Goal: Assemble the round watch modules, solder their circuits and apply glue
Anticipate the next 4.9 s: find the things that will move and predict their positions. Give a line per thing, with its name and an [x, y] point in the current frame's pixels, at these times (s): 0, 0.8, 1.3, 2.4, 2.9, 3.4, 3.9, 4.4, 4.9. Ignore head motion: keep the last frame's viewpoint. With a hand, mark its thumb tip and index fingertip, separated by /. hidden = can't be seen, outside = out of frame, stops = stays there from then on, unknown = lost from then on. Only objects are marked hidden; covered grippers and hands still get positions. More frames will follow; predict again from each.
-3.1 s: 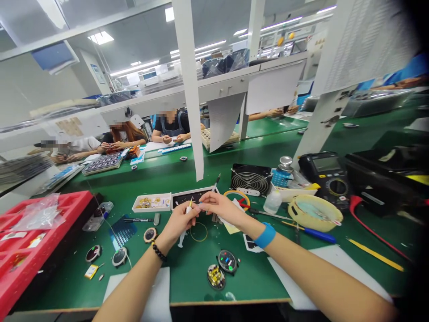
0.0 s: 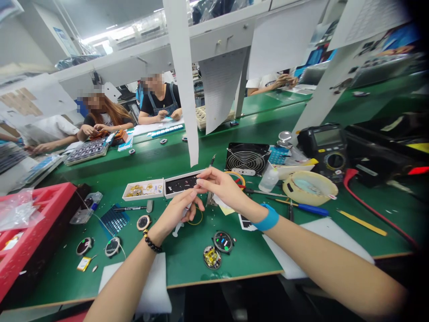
white glue syringe with yellow tip: [182, 217] [179, 217] [175, 213] [174, 205] [177, 201] [202, 203] [234, 164] [241, 162] [242, 164]
left hand: [198, 192]/[207, 192] [196, 191]/[207, 197] [196, 197]/[196, 198] [171, 178]/[179, 181] [172, 179]/[178, 183] [184, 182]/[197, 189] [168, 174]/[182, 179] [210, 214]/[217, 204] [217, 207]/[221, 194]
right hand: [197, 182]/[199, 180] [193, 184]/[195, 184] [205, 168]/[205, 168] [201, 204]/[201, 206] [196, 203]/[196, 197] [196, 200]/[189, 196] [231, 158]/[229, 164] [244, 140]/[242, 168] [245, 137]/[239, 166]

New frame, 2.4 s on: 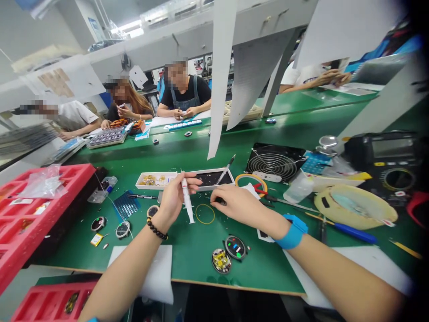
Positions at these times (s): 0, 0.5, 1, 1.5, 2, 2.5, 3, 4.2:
white glue syringe with yellow tip: [187, 199] [190, 195] [218, 201] [262, 163] [271, 162] [273, 164] [278, 161] [281, 169]
crumpled white tissue: [250, 191] [250, 191] [250, 191] [250, 191] [250, 191] [250, 191] [246, 192] [248, 201]
left hand: [186, 170]/[195, 175] [187, 172]/[193, 176] [200, 176]/[214, 185] [184, 166]/[198, 173] [225, 214]/[233, 205] [233, 208]/[238, 195] [242, 189]/[234, 190] [247, 200]/[245, 190]
right hand: [215, 202]/[214, 204] [210, 200]/[210, 194] [212, 197]/[206, 191] [260, 156]/[257, 163] [280, 137]/[271, 169] [282, 133]/[268, 167] [289, 132]/[273, 165] [331, 130]/[297, 168]

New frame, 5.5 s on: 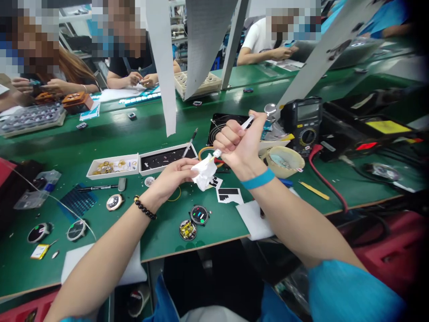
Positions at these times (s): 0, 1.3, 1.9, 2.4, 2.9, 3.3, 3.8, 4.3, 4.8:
white glue syringe with yellow tip: [232, 139] [226, 138] [223, 140] [221, 141] [222, 140] [223, 140] [248, 127] [233, 133] [235, 133]
crumpled white tissue: [204, 173] [203, 177] [200, 181] [199, 183] [200, 183] [201, 182] [193, 175] [173, 163] [173, 162]
left hand: [202, 174]/[203, 164] [205, 169]/[202, 173] [202, 173]/[197, 175] [201, 174]/[197, 176] [201, 174]/[197, 176] [201, 173]/[198, 175] [192, 166]/[190, 169] [169, 160]/[172, 154] [167, 154]/[174, 155]
right hand: [257, 97]/[244, 134] [240, 111]/[237, 136] [234, 113]/[233, 139] [234, 111]/[232, 140] [232, 112]/[232, 139] [234, 112]/[232, 139] [265, 101]/[254, 128] [258, 96]/[247, 129] [265, 93]/[247, 129]

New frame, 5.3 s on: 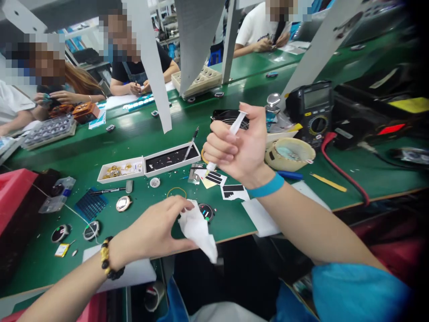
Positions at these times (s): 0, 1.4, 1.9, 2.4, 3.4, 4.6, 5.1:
white glue syringe with yellow tip: [225, 141] [237, 143] [232, 263] [214, 252] [213, 247] [205, 256] [199, 261]
crumpled white tissue: [198, 230] [169, 170] stops
left hand: [196, 239]/[195, 208] [185, 225]/[197, 208] [195, 243]/[200, 218] [194, 243]/[194, 222] stops
right hand: [258, 88]/[237, 135] [259, 90]/[252, 137] [265, 270]/[256, 282] [237, 261]/[228, 266] [232, 252]/[226, 260] [219, 274]/[219, 273] [207, 278]/[210, 282]

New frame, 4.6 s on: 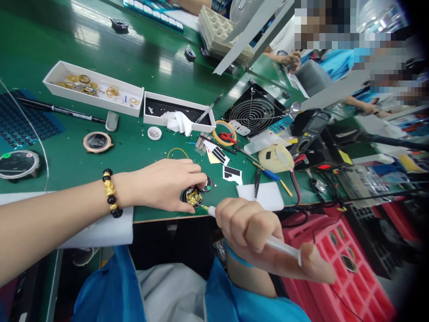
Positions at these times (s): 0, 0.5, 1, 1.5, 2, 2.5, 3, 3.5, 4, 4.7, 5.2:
white glue syringe with yellow tip: [251, 232] [244, 237] [241, 232] [240, 232] [242, 231] [243, 232] [244, 232] [248, 227] [251, 222] [251, 216] [252, 212]
right hand: [324, 263]/[260, 250] [304, 267]/[248, 258] [299, 255]/[250, 252] [295, 261]/[251, 254] [297, 258]/[255, 255] [299, 259]/[256, 255] [301, 256]/[259, 255] [323, 248]/[265, 246] [327, 233]/[268, 241] [319, 217]/[268, 233] [313, 209]/[268, 228]

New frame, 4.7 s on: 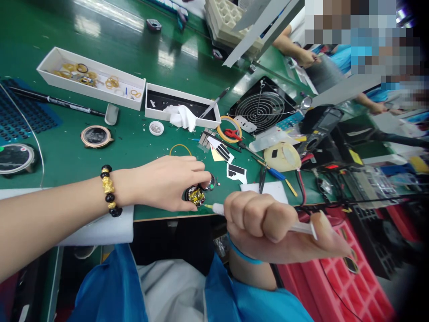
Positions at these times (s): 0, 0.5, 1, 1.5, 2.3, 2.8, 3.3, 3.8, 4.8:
white glue syringe with yellow tip: [260, 219] [260, 215] [259, 213] [257, 215] [257, 210] [258, 213] [258, 215] [257, 223] [265, 214]
right hand: [343, 225]/[278, 238] [335, 216]/[277, 232] [327, 209]/[283, 231] [325, 213]/[279, 233] [328, 204]/[277, 227] [332, 210]/[281, 230] [321, 209]/[280, 232] [327, 229]/[277, 242] [313, 196]/[259, 226]

